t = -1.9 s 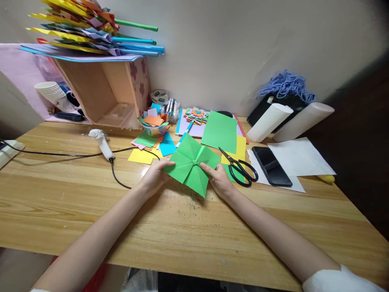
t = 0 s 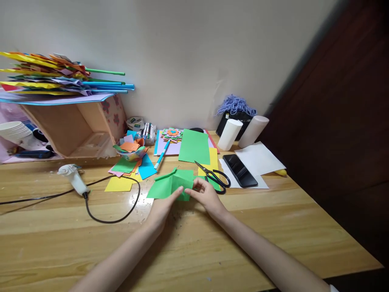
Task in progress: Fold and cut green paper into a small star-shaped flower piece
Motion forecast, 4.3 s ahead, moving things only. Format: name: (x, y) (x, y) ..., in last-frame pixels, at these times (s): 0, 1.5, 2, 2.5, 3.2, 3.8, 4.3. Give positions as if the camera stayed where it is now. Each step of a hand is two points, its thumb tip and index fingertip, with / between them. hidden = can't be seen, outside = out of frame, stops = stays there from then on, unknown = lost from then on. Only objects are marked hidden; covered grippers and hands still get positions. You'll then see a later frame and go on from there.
folded green paper: (171, 185) (156, 179) (157, 179) (157, 178) (160, 181) (162, 183) (163, 185)
black scissors: (210, 176) (194, 205) stops
left hand: (190, 190)/(188, 182) (170, 181)/(166, 172) (170, 181)/(166, 170) (170, 181)/(166, 171) (173, 184)/(170, 176) (174, 185)/(174, 177) (176, 186)/(177, 179)
right hand: (196, 188)/(203, 191) (214, 193)/(199, 219) (215, 195)/(201, 217) (212, 200)/(202, 216) (213, 200)/(201, 217) (213, 201)/(201, 218) (209, 204)/(201, 218)

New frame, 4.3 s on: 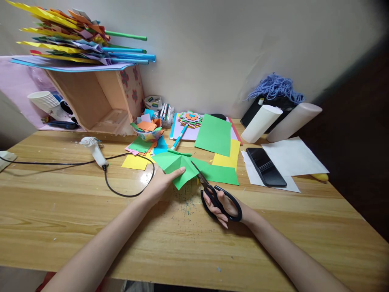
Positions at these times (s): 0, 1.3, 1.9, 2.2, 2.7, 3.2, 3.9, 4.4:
folded green paper: (179, 167) (181, 169) (181, 170) (178, 169) (190, 188) (192, 190) (197, 171) (209, 160)
black scissors: (211, 191) (211, 191) (212, 193) (214, 193) (226, 174) (231, 176) (238, 173) (242, 176)
left hand: (193, 170)/(193, 163) (197, 173)/(196, 166) (197, 174)/(195, 164) (192, 175)/(192, 167) (192, 192)/(199, 178) (192, 173)/(193, 166) (196, 175)/(196, 170) (206, 181)/(210, 182)
right hand: (228, 194)/(216, 206) (229, 193)/(218, 205) (233, 191)/(219, 206) (233, 192)/(221, 208) (235, 179)/(224, 187) (219, 187)/(227, 183) (233, 172)/(236, 174) (231, 174)/(239, 175)

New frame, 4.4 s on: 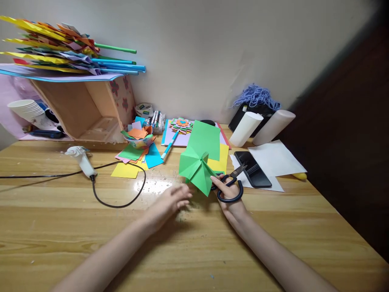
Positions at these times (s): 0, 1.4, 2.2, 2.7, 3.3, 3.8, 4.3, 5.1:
folded green paper: (199, 166) (142, 168) (148, 173) (148, 173) (149, 173) (151, 174) (154, 176) (156, 177)
black scissors: (230, 180) (184, 200) stops
left hand: (196, 187)/(201, 187) (162, 163)/(157, 159) (167, 168)/(163, 164) (167, 168)/(163, 163) (168, 169)/(164, 165) (169, 170)/(166, 167) (172, 171)/(170, 166) (174, 173)/(173, 169)
right hand: (220, 179)/(228, 180) (196, 195)/(190, 216) (200, 192)/(190, 216) (197, 194)/(190, 215) (198, 196)/(190, 215) (191, 201)/(192, 214) stops

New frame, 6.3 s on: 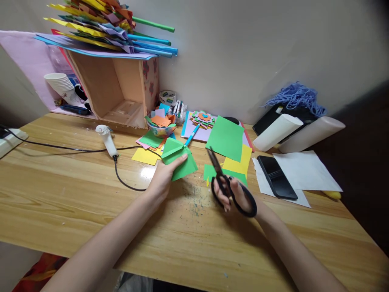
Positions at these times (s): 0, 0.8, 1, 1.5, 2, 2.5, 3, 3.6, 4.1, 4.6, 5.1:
folded green paper: (179, 157) (204, 176) (207, 172) (208, 170) (208, 168) (206, 171) (201, 164) (203, 193) (213, 161) (201, 167) (173, 148)
black scissors: (225, 182) (235, 169) (240, 169) (244, 171) (247, 172) (245, 174) (252, 165) (233, 172) (243, 174) (231, 182) (210, 195)
left hand: (197, 158)/(193, 151) (221, 181)/(222, 171) (217, 177)/(216, 171) (219, 183)/(211, 168) (217, 181)/(205, 164) (213, 172)/(208, 165) (202, 163)/(203, 167) (191, 155)/(192, 155) (228, 188)/(228, 193) (219, 180)/(215, 169) (191, 154)/(189, 145)
right hand: (240, 182)/(225, 193) (229, 174)/(234, 173) (231, 172)/(239, 171) (228, 173)/(240, 172) (230, 174)/(244, 174) (227, 176)/(241, 176) (248, 162)/(245, 167) (225, 185)/(233, 179) (235, 170)/(244, 172) (215, 183)/(228, 185) (232, 196)/(207, 208)

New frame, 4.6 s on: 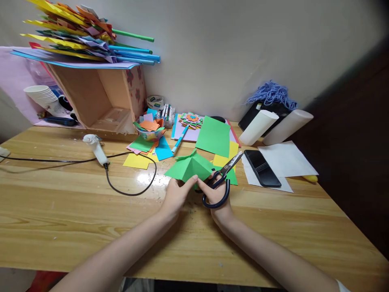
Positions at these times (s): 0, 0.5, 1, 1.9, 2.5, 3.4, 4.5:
folded green paper: (191, 167) (162, 151) (169, 157) (170, 157) (172, 160) (177, 162) (182, 160)
black scissors: (219, 178) (200, 192) (200, 194) (200, 194) (199, 194) (200, 193) (203, 187)
left hand: (207, 177)/(204, 168) (179, 156)/(177, 148) (183, 162)/(182, 152) (185, 163)/(183, 153) (187, 166)/(185, 156) (190, 167)/(190, 163) (196, 167)/(194, 164)
right hand: (204, 181)/(217, 182) (219, 191)/(198, 205) (216, 190)/(200, 209) (213, 193)/(203, 207) (212, 193)/(203, 206) (213, 193)/(201, 206) (214, 190)/(204, 202)

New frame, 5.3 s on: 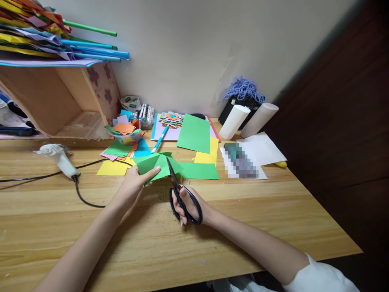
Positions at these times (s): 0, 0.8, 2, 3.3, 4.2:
black scissors: (180, 191) (180, 193) (181, 190) (179, 192) (208, 168)
right hand: (191, 191)/(182, 205) (193, 191)/(181, 206) (192, 186)/(183, 205) (189, 191)/(184, 206) (203, 164)/(203, 171)

